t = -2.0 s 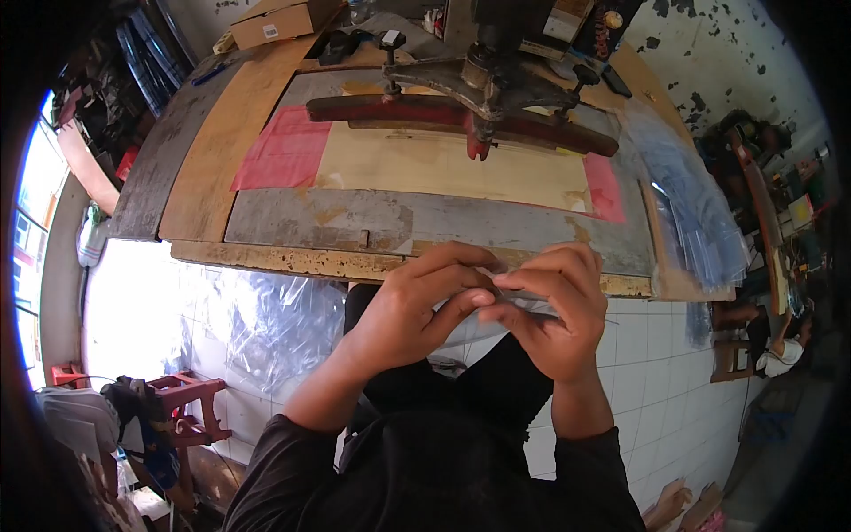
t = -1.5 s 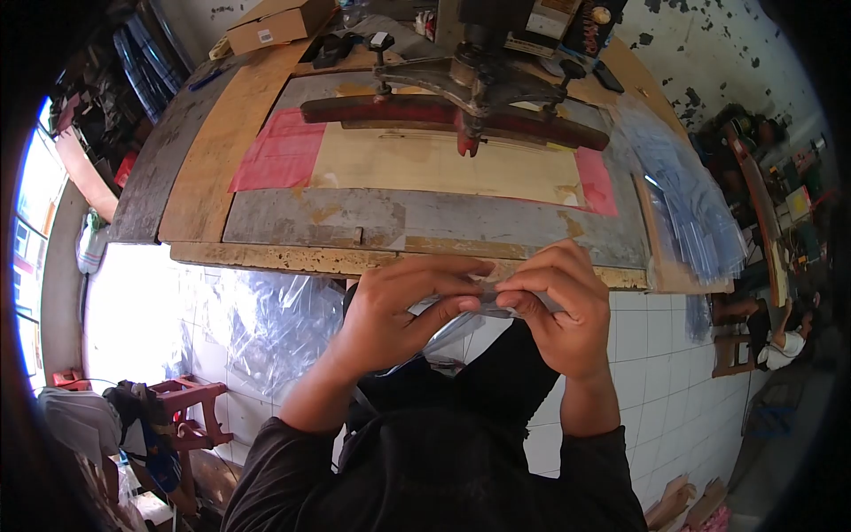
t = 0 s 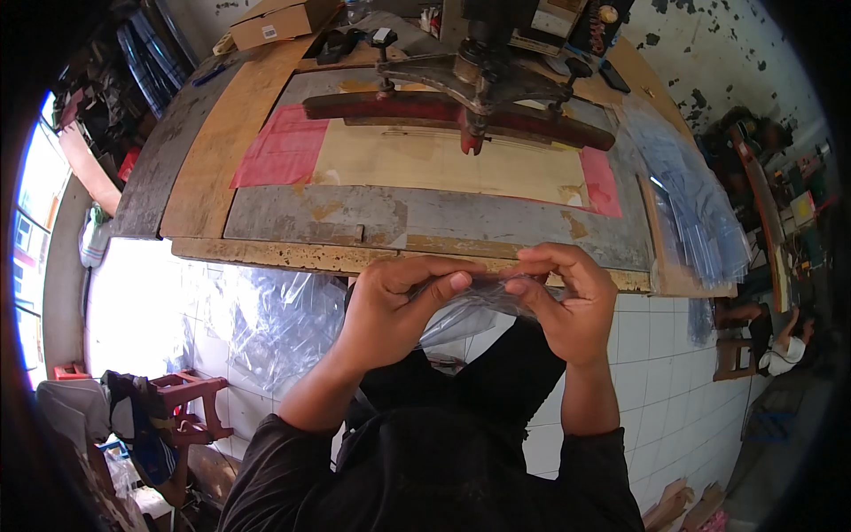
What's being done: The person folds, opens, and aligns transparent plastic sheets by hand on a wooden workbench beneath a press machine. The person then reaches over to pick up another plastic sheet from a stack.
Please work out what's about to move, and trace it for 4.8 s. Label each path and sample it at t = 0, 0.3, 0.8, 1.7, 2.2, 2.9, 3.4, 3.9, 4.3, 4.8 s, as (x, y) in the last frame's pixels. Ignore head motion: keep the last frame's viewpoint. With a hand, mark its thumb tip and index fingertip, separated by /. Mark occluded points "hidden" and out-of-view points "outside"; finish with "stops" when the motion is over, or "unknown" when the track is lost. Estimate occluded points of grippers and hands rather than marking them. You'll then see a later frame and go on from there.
transparent plastic sheet: (481, 301) (487, 298) (485, 291) (481, 312) (484, 312) (456, 340) (445, 286) (426, 283) (425, 279) (426, 276)
left hand: (464, 280)/(472, 268) (471, 279)/(480, 269) (455, 287)/(458, 251) (447, 258)/(449, 235) (396, 326)/(380, 261) (307, 255)/(302, 217) (333, 192)/(338, 174) (339, 199)/(328, 162) (340, 199)/(327, 167) (344, 200)/(330, 170)
right hand: (508, 287)/(520, 252) (508, 285)/(517, 257) (561, 246)/(559, 241) (520, 263)/(531, 221) (616, 221)/(608, 214) (622, 267)/(604, 232) (549, 204)/(547, 191) stops

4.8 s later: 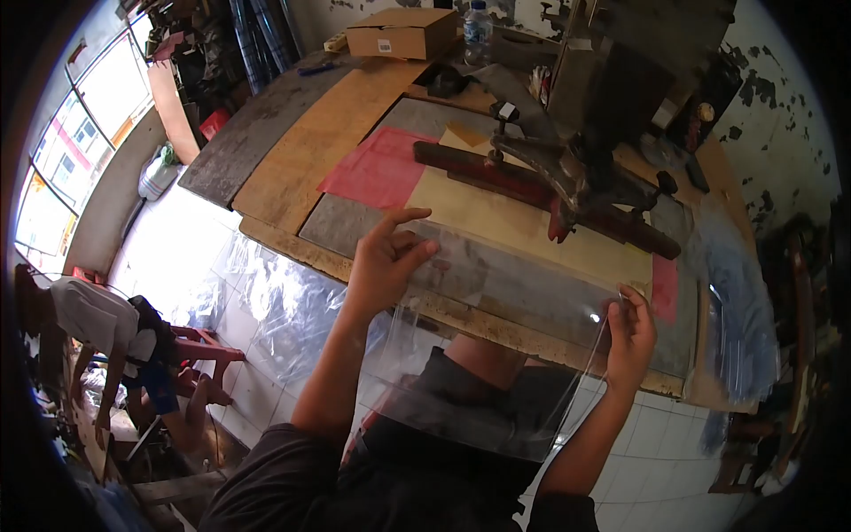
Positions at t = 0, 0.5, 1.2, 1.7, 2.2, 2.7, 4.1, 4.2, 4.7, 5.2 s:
transparent plastic sheet: (489, 340) (492, 347) (509, 354) (524, 348) (525, 354) (529, 358) (538, 354) (537, 354) (530, 361) (525, 370)
left hand: (434, 248)/(427, 213) (426, 242)/(419, 215) (446, 266)/(439, 236) (479, 269)/(479, 239) (508, 332)/(499, 280) (516, 344)/(519, 289) (518, 340)/(528, 289) stops
right hand: (615, 303)/(619, 288) (610, 311)/(618, 289) (617, 324)/(626, 310) (631, 320)/(642, 304) (607, 347)/(613, 314) (579, 358)/(615, 314) (588, 357)/(616, 314) (588, 355)/(616, 312) (591, 351)/(620, 313) (615, 417)/(620, 394)

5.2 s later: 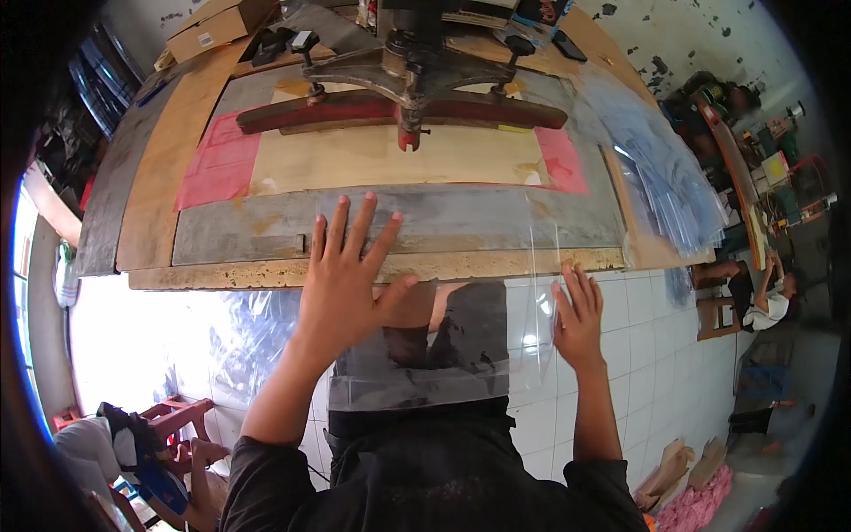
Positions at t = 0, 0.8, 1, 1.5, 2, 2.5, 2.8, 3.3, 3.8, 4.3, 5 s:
transparent plastic sheet: (433, 298) (438, 313) (416, 318) (425, 280) (431, 278) (434, 284) (432, 286) (436, 300) (425, 335) (418, 327) (426, 282)
left hand: (406, 275)/(397, 215) (294, 440)/(336, 290) (307, 320)/(299, 201) (324, 212)/(298, 170) (320, 217)/(326, 206) (318, 220)/(326, 204) (315, 221)/(325, 207) (281, 250)/(293, 234) (235, 309)/(246, 293) (266, 256)/(270, 234) (336, 216)/(323, 189)
right hand: (560, 309)/(554, 285) (615, 306)/(635, 250) (567, 277)/(569, 230) (540, 212)/(533, 213) (547, 205)/(538, 188) (544, 222)/(534, 198) (543, 213)/(536, 207) (577, 241)/(576, 225) (603, 285)/(609, 263) (572, 234)/(568, 224) (530, 202)/(535, 199)

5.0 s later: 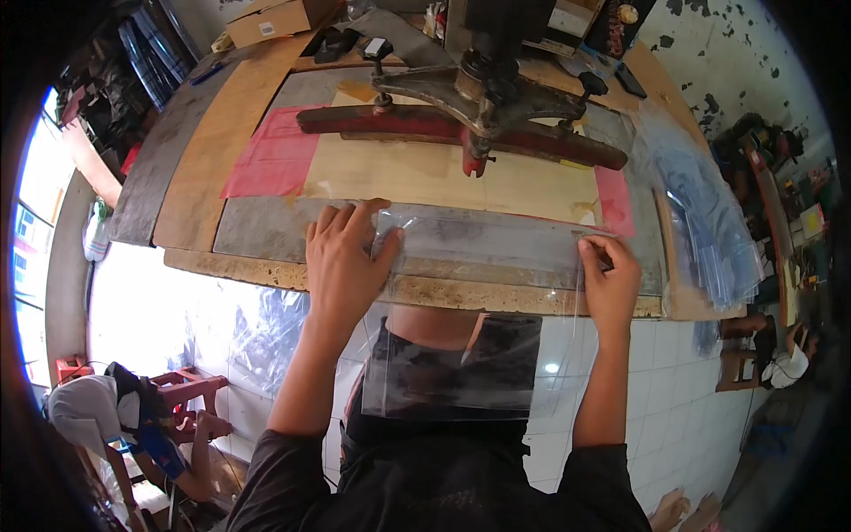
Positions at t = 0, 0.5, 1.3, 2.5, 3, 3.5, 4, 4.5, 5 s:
transparent plastic sheet: (473, 311) (475, 314) (482, 319) (489, 319) (481, 318) (481, 314) (466, 312) stops
left hand: (393, 234)/(383, 205) (416, 262)/(426, 232) (500, 311)/(484, 240) (508, 326)/(516, 257) unknown
right hand: (584, 243)/(588, 241) (570, 266)/(573, 244) (538, 293)/(559, 248) (608, 287)/(614, 259) (601, 275)/(612, 268) (535, 298)/(555, 237) (530, 300)/(542, 243) (517, 304)/(525, 248) (488, 312)/(480, 257)

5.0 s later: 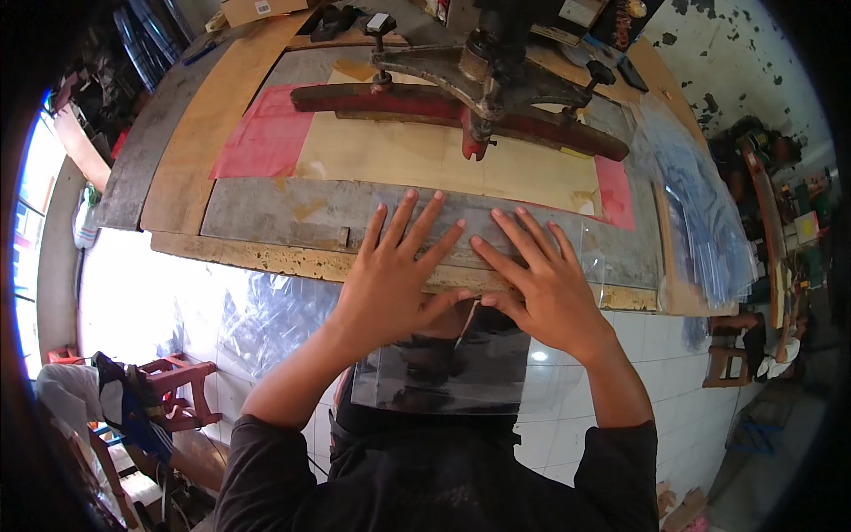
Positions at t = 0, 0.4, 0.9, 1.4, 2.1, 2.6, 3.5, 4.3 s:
transparent plastic sheet: (468, 301) (464, 301) (467, 305) (462, 305) (448, 300) (451, 295) (459, 298) (472, 438)
left hand: (464, 292)/(463, 222) (461, 290)/(460, 221) (463, 296)/(461, 223) (448, 276)/(448, 220) (369, 374)/(362, 352) (365, 352)/(364, 344) (360, 324)/(363, 310) (316, 452)/(273, 381)
right hand: (486, 300)/(479, 243) (558, 297)/(557, 250) (558, 296)/(576, 242) (565, 280)/(574, 241) (564, 275)/(570, 239) (567, 273)/(575, 238) (574, 380)/(598, 306) (718, 411)/(733, 358)

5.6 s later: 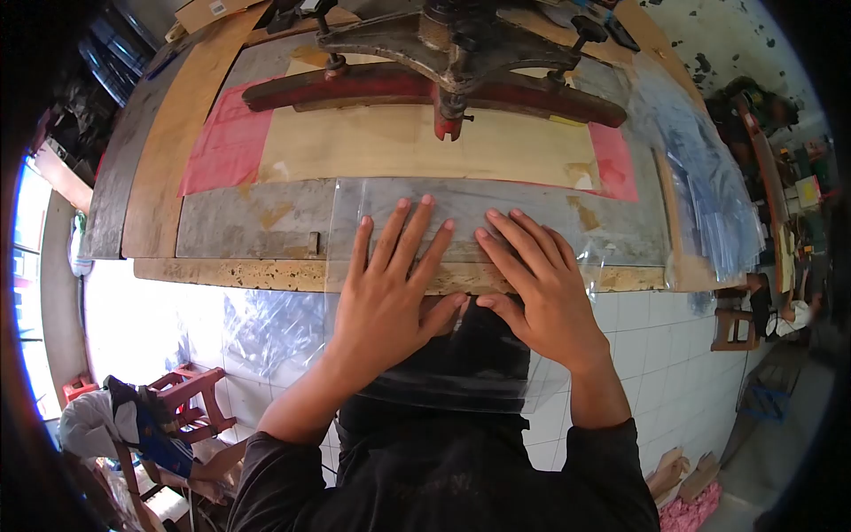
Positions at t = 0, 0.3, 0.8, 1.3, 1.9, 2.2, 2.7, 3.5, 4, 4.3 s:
transparent plastic sheet: (455, 295) (457, 294) (455, 298) (452, 300) (451, 299) (452, 297) (451, 300) (439, 293) stops
left hand: (457, 296)/(448, 226) (456, 294)/(452, 231) (424, 284)/(418, 226) (427, 287)/(416, 224) (429, 288)/(415, 223) (428, 289)/(416, 224) (426, 287)/(413, 223) (425, 287)/(392, 216) (368, 256)/(347, 204) (350, 253)/(314, 211)
right hand: (481, 298)/(486, 234) (482, 298)/(482, 237) (535, 303)/(548, 249) (533, 295)/(562, 251) (521, 293)/(558, 247) (519, 293)/(563, 226) (519, 293)/(561, 226) (521, 283)/(558, 223) (524, 279)/(560, 226) (528, 279)/(560, 231)

